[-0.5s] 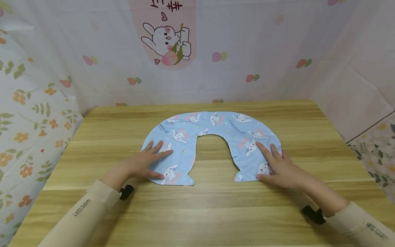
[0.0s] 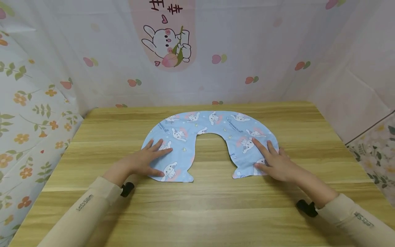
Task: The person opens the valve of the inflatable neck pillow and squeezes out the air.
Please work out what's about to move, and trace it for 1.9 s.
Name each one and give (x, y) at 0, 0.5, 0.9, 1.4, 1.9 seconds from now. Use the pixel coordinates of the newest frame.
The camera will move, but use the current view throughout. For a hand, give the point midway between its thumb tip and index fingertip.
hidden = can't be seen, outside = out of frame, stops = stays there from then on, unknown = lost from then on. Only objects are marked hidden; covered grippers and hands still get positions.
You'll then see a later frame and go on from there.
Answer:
blue U-shaped inflatable neck pillow: (210, 125) (209, 120) (209, 117) stops
left hand: (170, 163) (171, 155) (172, 151) unknown
right hand: (255, 151) (252, 145) (252, 142) stops

